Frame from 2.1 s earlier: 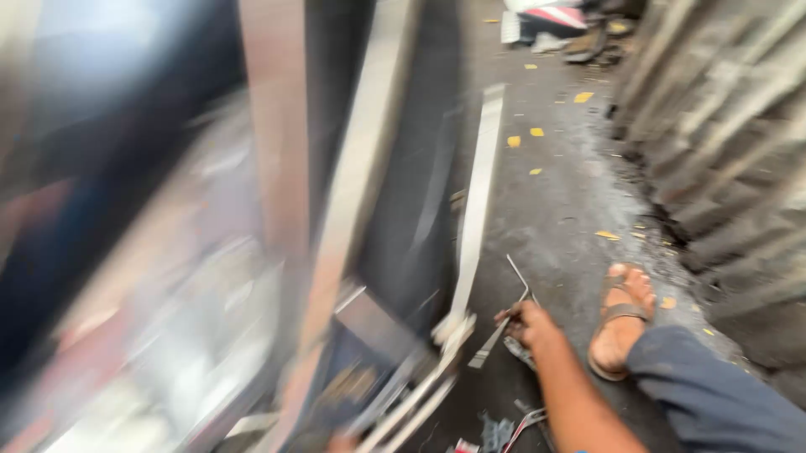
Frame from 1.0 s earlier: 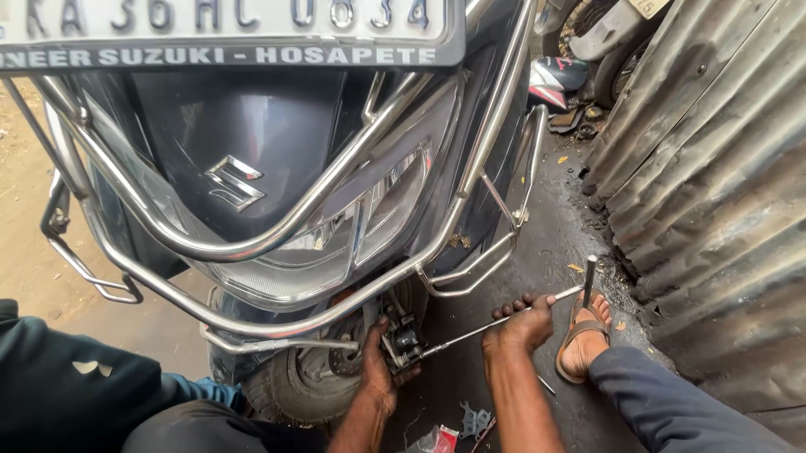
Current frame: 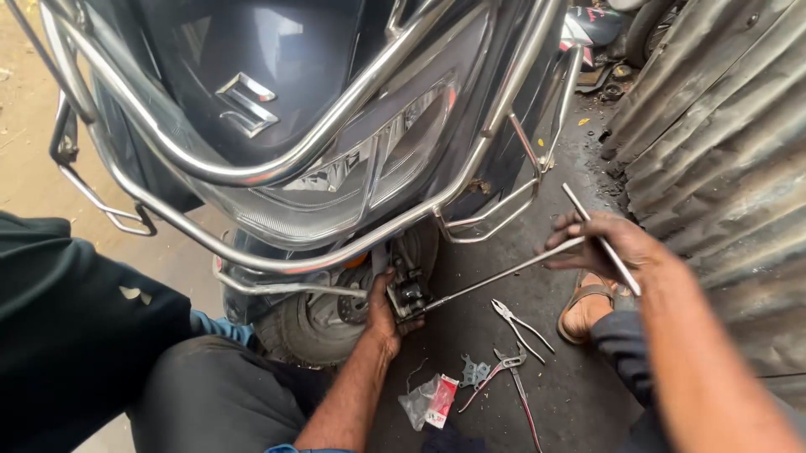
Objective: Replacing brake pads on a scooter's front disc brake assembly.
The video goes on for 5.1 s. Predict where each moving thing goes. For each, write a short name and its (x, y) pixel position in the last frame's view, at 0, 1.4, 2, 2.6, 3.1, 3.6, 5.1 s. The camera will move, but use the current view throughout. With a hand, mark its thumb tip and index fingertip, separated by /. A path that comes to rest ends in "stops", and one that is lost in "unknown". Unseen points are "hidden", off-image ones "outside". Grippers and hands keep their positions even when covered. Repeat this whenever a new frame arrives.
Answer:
T-handle socket wrench: (519, 268) (502, 248) (514, 233) (504, 244) (522, 233) (484, 245) (484, 245)
black brake caliper: (407, 296) (406, 287) (410, 273) (412, 272) (410, 276) (412, 271) (418, 275)
left hand: (388, 269)/(413, 280) (390, 267)/(414, 278) (393, 248)/(413, 256) (395, 250)/(411, 258) (398, 251)/(410, 260) (406, 253)/(415, 259) (406, 250)/(415, 261)
right hand: (582, 212)/(571, 213) (556, 212)/(541, 198) (500, 227)/(503, 225) (493, 241)/(500, 224) (504, 241)/(510, 229) (432, 283)/(432, 287) (480, 253)/(495, 265)

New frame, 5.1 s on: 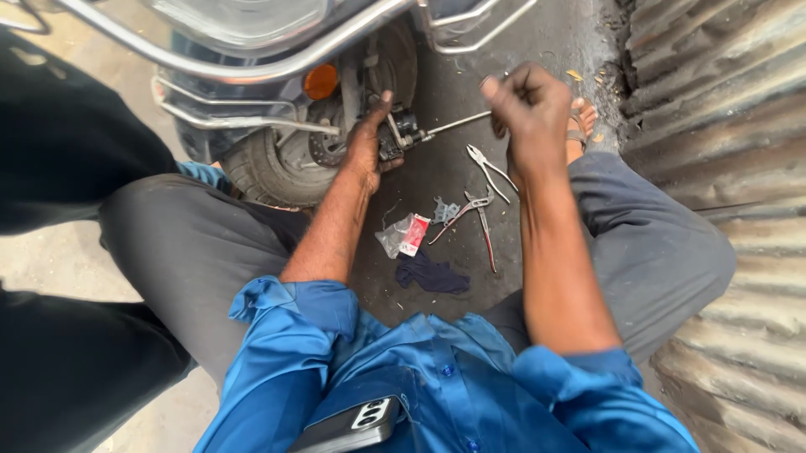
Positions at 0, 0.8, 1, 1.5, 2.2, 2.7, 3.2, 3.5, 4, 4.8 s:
black brake caliper: (399, 132) (389, 123) (386, 111) (389, 109) (393, 114) (400, 103) (402, 106) (403, 109) (402, 110) (399, 103)
grey brake pad with forked plate: (442, 209) (442, 209) (441, 197) (440, 167) (438, 125) (399, 113) (389, 107) (391, 110) (392, 112) (374, 114)
left hand: (386, 97)/(396, 116) (368, 87)/(387, 108) (360, 77)/(380, 94) (362, 89)/(385, 103) (368, 102)/(387, 105) (371, 94)/(393, 98) (373, 100)/(394, 102) (372, 101)/(394, 102) (383, 102)/(396, 106) (391, 104)/(395, 108)
right hand: (483, 94)/(498, 112) (492, 133)/(487, 129) (433, 206)/(435, 199) (432, 213)/(429, 209) (458, 134)/(459, 130) (428, 140)/(437, 138) (409, 133)/(419, 136) (413, 140)/(415, 133) (411, 143)/(413, 137) (406, 137)/(406, 129)

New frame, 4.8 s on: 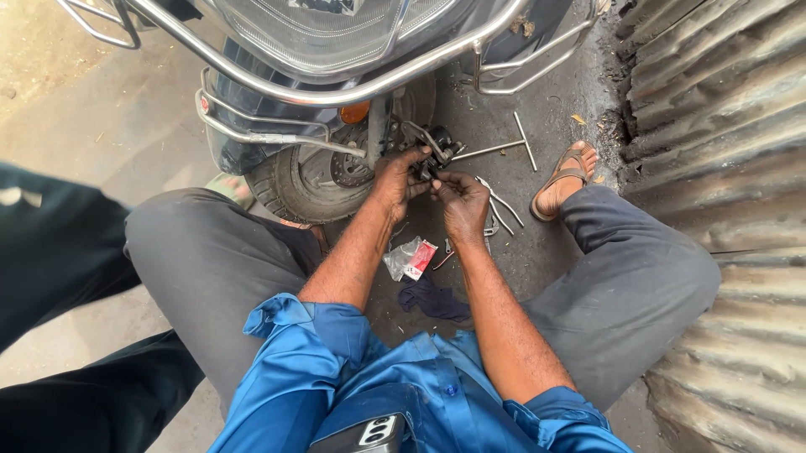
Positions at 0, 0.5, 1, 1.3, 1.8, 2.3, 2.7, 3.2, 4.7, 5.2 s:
black brake caliper: (432, 148) (431, 150) (430, 153) (427, 152) (422, 150) (427, 151) (427, 151) (433, 151) (439, 168) (439, 154)
grey rectangular brake pad: (452, 239) (452, 239) (452, 239) (452, 239) (452, 239) (452, 239) (452, 239) (452, 239) hidden (490, 185)
left hand: (425, 150)/(426, 152) (428, 152)/(428, 149) (442, 167)/(423, 146) (442, 168)/(423, 145) (439, 158)/(413, 144) (416, 150)/(419, 148) (415, 148)/(419, 147) (417, 146)/(420, 145) (425, 155)/(426, 153) (428, 145)/(434, 146)
right hand: (435, 181)/(435, 173) (435, 182)/(437, 175) (440, 183)/(444, 179) (441, 183)/(443, 180) (435, 178)/(432, 177) (440, 169)/(441, 168) (436, 172)/(438, 171) (433, 177)/(432, 169) (449, 250)/(459, 235) (489, 204)/(496, 199)

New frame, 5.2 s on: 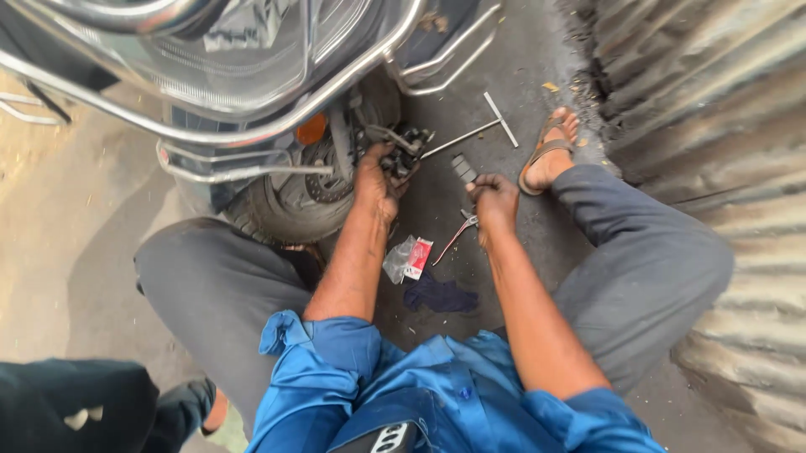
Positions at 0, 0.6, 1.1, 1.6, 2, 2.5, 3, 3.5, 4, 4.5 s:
black brake caliper: (403, 151) (387, 158) (392, 164) (391, 165) (392, 164) (390, 164) (389, 161) (381, 162) (386, 161) (391, 160)
grey rectangular brake pad: (463, 169) (423, 175) (435, 180) (438, 177) (437, 180) (434, 180) (429, 180) (410, 177) stops
left hand: (389, 146)/(397, 145) (372, 154)/(382, 151) (374, 159)/(385, 159) (375, 160)/(385, 160) (377, 160)/(386, 159) (374, 161)/(384, 160) (373, 159)/(387, 158) (365, 156)/(383, 158) (371, 157)/(385, 160) (374, 156)/(385, 156)
right hand: (469, 188)/(474, 181) (435, 184)/(440, 178) (435, 147)/(433, 157) (431, 144)/(431, 154) (429, 147)/(430, 159) (428, 146)/(429, 156) (446, 177)/(448, 166) (427, 184)/(435, 178) (417, 190)/(420, 183) (423, 189)/(424, 188)

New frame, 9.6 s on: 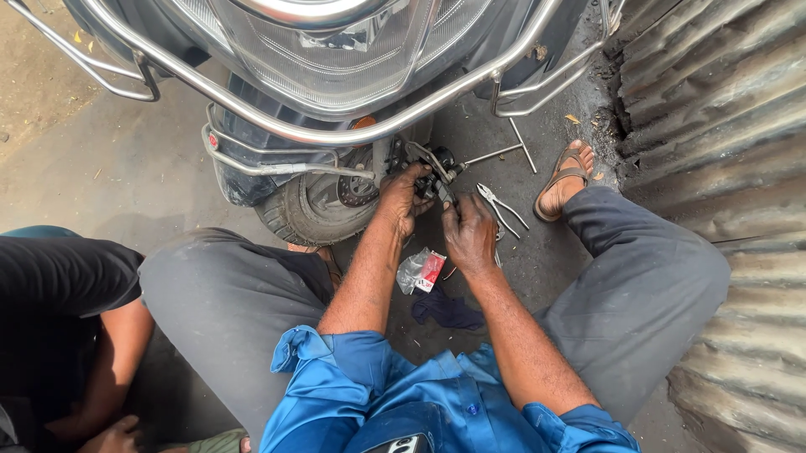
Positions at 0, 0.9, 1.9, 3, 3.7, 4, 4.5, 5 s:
black brake caliper: (432, 172) (437, 172) (439, 172) (436, 171) (446, 170) (453, 167) (450, 164) (445, 159)
grey rectangular brake pad: (443, 193) (452, 187) (448, 187) (445, 196) (457, 184) (468, 180) (460, 177) (471, 183)
left hand: (425, 166)/(428, 170) (425, 168)/(434, 171) (426, 163)/(434, 168) (427, 179)/(430, 173) (434, 169)/(436, 169) (444, 158)/(447, 161) (446, 159)/(444, 162) (434, 155)/(440, 159)
right hand: (449, 204)/(453, 206) (461, 199)/(466, 187) (476, 200)/(500, 186) (464, 198)/(455, 201) (465, 191)/(463, 188) (471, 186)/(475, 181) (467, 180)/(469, 177) (478, 190)/(484, 186)

